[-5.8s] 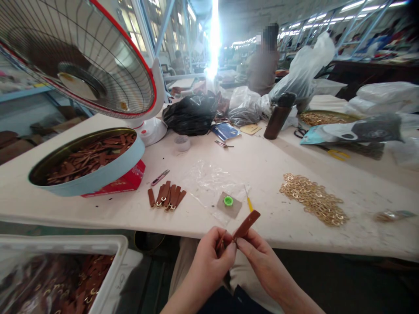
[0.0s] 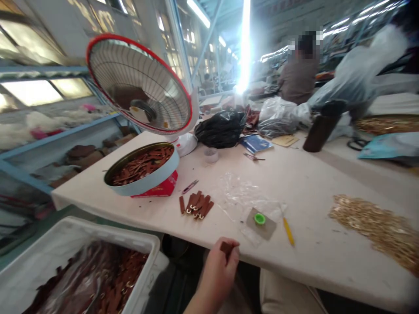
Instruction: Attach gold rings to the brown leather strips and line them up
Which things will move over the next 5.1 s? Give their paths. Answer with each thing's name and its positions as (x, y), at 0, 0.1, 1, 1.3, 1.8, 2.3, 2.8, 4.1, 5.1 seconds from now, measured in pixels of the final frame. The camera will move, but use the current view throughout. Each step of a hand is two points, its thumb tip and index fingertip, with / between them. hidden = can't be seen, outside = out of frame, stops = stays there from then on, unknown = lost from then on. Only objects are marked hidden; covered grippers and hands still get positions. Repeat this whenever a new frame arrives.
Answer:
brown leather strip: (227, 249) (218, 245) (234, 247) (249, 249) (261, 255) (258, 255) (256, 249) (285, 263) (287, 249)
small gold ring: hidden hidden hidden hidden (300, 281) (289, 279) hidden hidden hidden
left hand: (233, 248)/(236, 248) (233, 249)/(234, 247) (255, 254)/(249, 251) (277, 261)/(272, 261) (291, 268)/(287, 276) (281, 268)/(278, 272) (278, 261)/(279, 267) (291, 287)/(292, 291) (277, 268)/(281, 277)

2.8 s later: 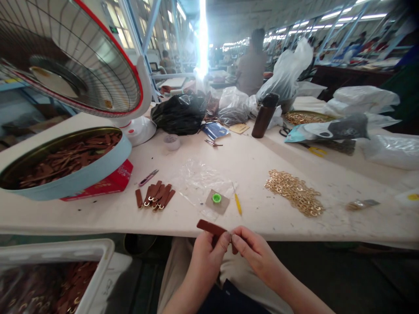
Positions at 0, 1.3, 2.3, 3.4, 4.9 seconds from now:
brown leather strip: (212, 229) (233, 234) (236, 222) (213, 219) (179, 205)
yellow-handled awl: (238, 202) (238, 202) (238, 202) (244, 198) (269, 223)
left hand: (228, 234)/(230, 238) (237, 252)/(238, 254) (228, 239)/(232, 246) (210, 233)/(214, 239) (173, 218)/(172, 226)
right hand: (232, 237)/(234, 250) (234, 244)/(238, 249) (229, 231)/(224, 231) (246, 203)/(248, 210) (282, 226)/(268, 221)

